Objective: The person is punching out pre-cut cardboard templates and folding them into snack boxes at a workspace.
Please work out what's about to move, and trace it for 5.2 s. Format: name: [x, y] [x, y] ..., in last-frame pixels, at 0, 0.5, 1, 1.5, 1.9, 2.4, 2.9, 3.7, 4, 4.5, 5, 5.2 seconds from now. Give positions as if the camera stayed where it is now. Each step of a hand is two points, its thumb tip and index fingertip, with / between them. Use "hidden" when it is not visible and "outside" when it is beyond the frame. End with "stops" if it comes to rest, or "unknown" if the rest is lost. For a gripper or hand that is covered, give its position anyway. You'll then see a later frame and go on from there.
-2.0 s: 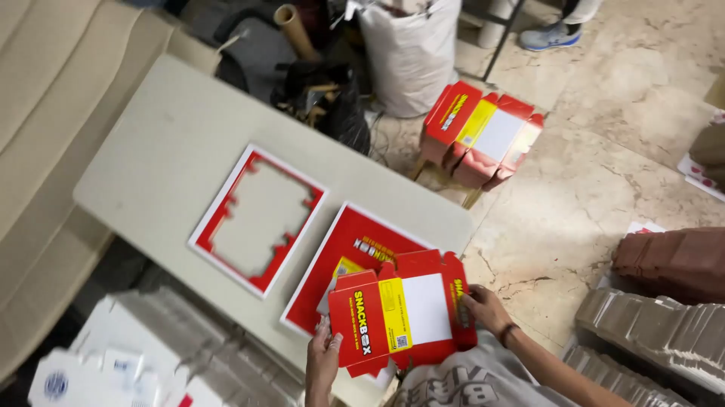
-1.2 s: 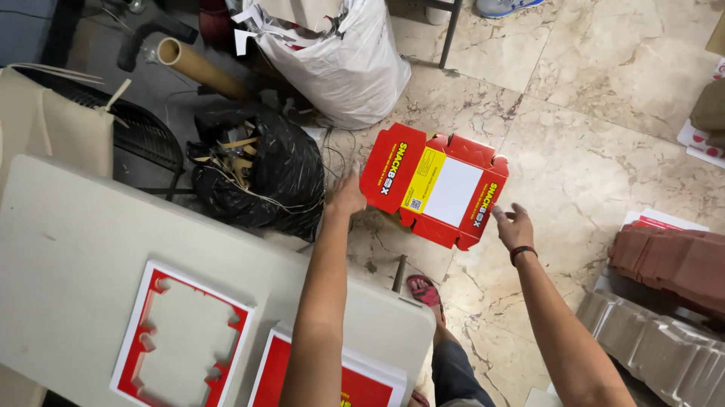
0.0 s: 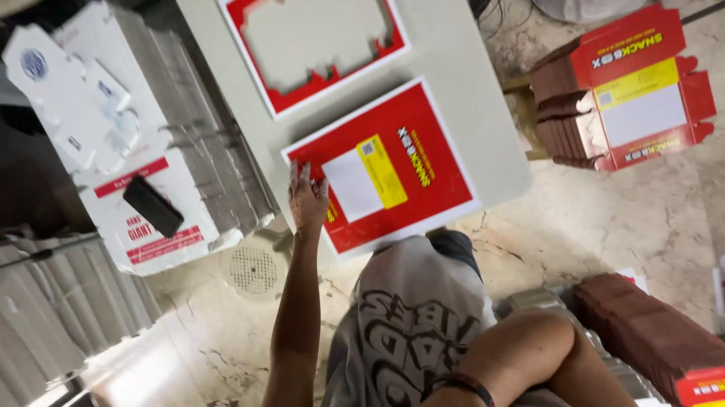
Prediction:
bundle of red pre-cut snack box sheets: [379, 170] [379, 170] [382, 180] [382, 178] [385, 180] [389, 179] [378, 192] [367, 229] [356, 223] [369, 194] [393, 206] [392, 203]
left hand: [329, 181]/[312, 164] [322, 170]/[303, 149] [318, 166]/[304, 148] [320, 164]/[305, 148] [317, 164]/[304, 149] [321, 163]/[307, 149] [304, 220]/[285, 209] [295, 295]/[282, 270] [227, 253]/[260, 247] [273, 255]/[289, 240] [361, 265]/[318, 249] [435, 239]/[421, 185]

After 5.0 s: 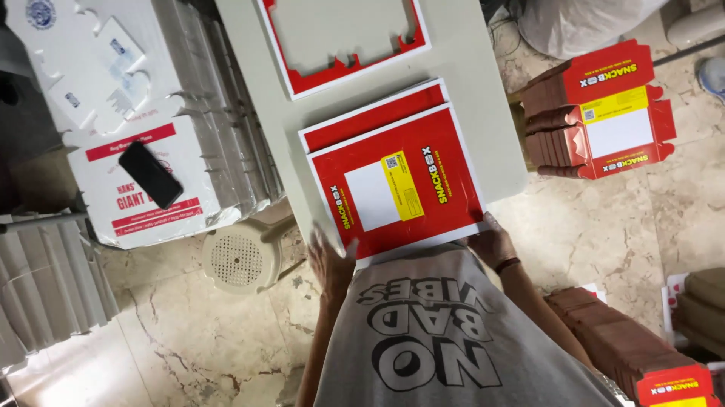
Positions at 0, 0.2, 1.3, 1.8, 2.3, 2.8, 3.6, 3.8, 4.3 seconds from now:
bundle of red pre-cut snack box sheets: [397, 185] [396, 182] [402, 181] [402, 184] [402, 179] [403, 170] [407, 161] [407, 160] [404, 150]
left hand: [363, 239]/[321, 220] [436, 218]/[428, 164] [446, 203]/[457, 165] [438, 195]/[452, 154] [440, 195]/[453, 153] [416, 213]/[443, 176] [427, 210]/[445, 172] [427, 203]/[453, 171] [428, 207]/[445, 178]
right hand: [480, 211]/[468, 210] [458, 206]/[452, 206] [464, 182]/[474, 196] [442, 132]/[452, 140] [475, 106]/[477, 110] [434, 210]/[432, 218] [454, 201]/[451, 209] [454, 185]/[459, 198] [450, 190]/[453, 210]

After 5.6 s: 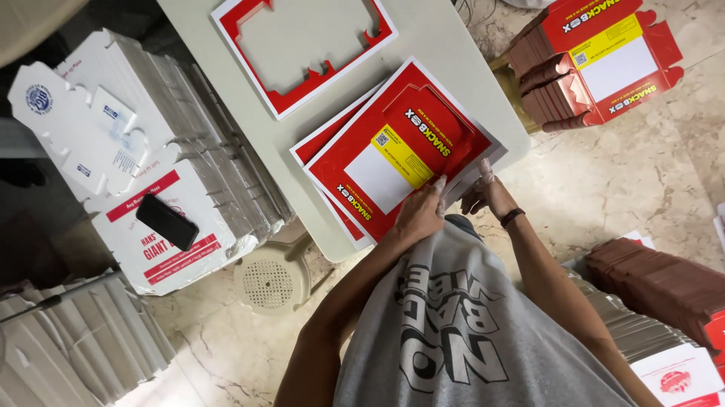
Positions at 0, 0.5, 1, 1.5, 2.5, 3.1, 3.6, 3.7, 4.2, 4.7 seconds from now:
left hand: [441, 209]/[443, 179] [430, 194]/[429, 181] [425, 191]/[424, 177] [418, 184]/[422, 165] [456, 211]/[453, 190] [433, 191]/[445, 175] [439, 187]/[456, 159] [445, 183]/[461, 159] [431, 124]/[431, 90] [404, 113]/[395, 81]
right hand: [480, 159]/[463, 192] [481, 173]/[470, 201] [485, 179]/[482, 183] [469, 180]/[474, 188] [494, 168]/[466, 175] [466, 167]/[467, 174] [485, 158]/[487, 162] [483, 151]/[485, 167] [494, 134]/[484, 156] [474, 152]/[486, 162]

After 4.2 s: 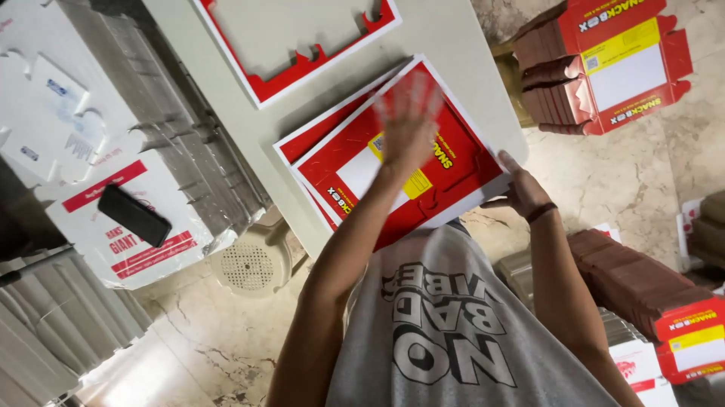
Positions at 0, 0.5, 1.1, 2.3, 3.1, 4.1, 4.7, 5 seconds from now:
bundle of red pre-cut snack box sheets: [402, 162] [405, 167] [394, 161] [385, 161] [393, 159] [411, 166] stops
left hand: [433, 131]/[437, 95] [403, 112]/[396, 75] [424, 188]/[458, 159] [425, 210]/[436, 172] [380, 155]/[384, 116] [416, 226]/[424, 180] [426, 223]/[422, 177] [432, 257]/[422, 214]
right hand: [500, 151]/[484, 168] [476, 166]/[486, 174] [464, 179]/[487, 189] [452, 211]/[471, 212] [506, 186]/[481, 197] [432, 209]/[438, 212] [441, 205]/[453, 196] [443, 205]/[459, 196]

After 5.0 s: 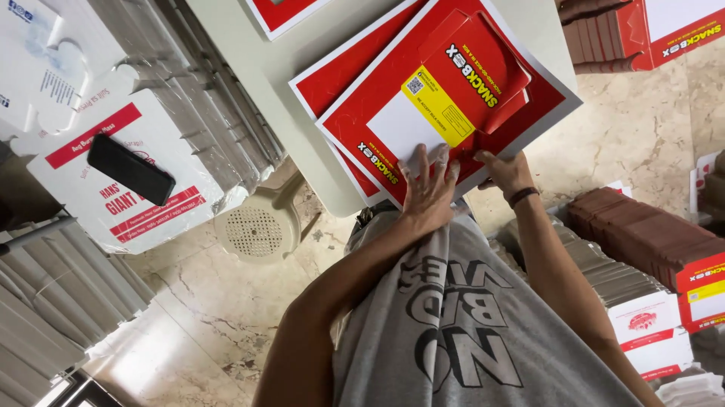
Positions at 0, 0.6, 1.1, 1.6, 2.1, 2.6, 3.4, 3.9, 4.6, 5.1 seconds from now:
bundle of red pre-cut snack box sheets: [442, 104] [438, 106] [441, 107] [441, 108] [450, 119] [451, 119] [447, 117] [452, 111] [447, 113] [451, 103]
left hand: [466, 210]/[455, 163] [444, 198]/[452, 172] [434, 182]/[439, 164] [419, 163]/[415, 141] [375, 122]/[382, 131] [360, 132]/[372, 145] [478, 207]/[474, 182] [441, 167]/[458, 142] [427, 197]/[441, 145] [429, 177]/[440, 133]
right hand: [476, 154]/[492, 144] [539, 147]/[485, 155] [486, 151]/[479, 167] [478, 148]/[477, 173] [484, 150]/[482, 174] [478, 151]/[473, 171] [489, 162]/[473, 157] [474, 154]/[467, 181] [439, 183]/[439, 206] [459, 185]/[457, 202]

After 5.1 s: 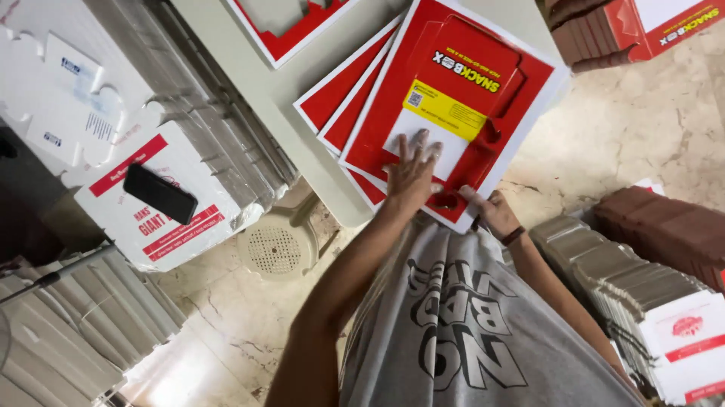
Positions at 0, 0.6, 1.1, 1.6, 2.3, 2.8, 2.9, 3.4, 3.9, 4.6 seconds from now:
bundle of red pre-cut snack box sheets: [449, 113] [458, 113] [461, 117] [472, 136] [403, 123] [405, 136] [404, 132] stops
left hand: [434, 185]/[441, 142] [432, 179]/[426, 117] [419, 176]/[422, 126] [430, 194]/[399, 169] [347, 165]/[339, 159] [353, 171]/[335, 162] [365, 163]/[326, 150] [463, 151]/[478, 101] [477, 153]/[474, 100] [487, 150]/[469, 99]
right hand: [464, 191]/[464, 207] [448, 210]/[445, 208] [447, 224]/[440, 224] [536, 188]/[539, 192] [488, 25]/outside [493, 134]/[513, 124] [489, 131]/[507, 132] [497, 147]/[519, 150] [486, 155]/[491, 173] [494, 158]/[497, 168]

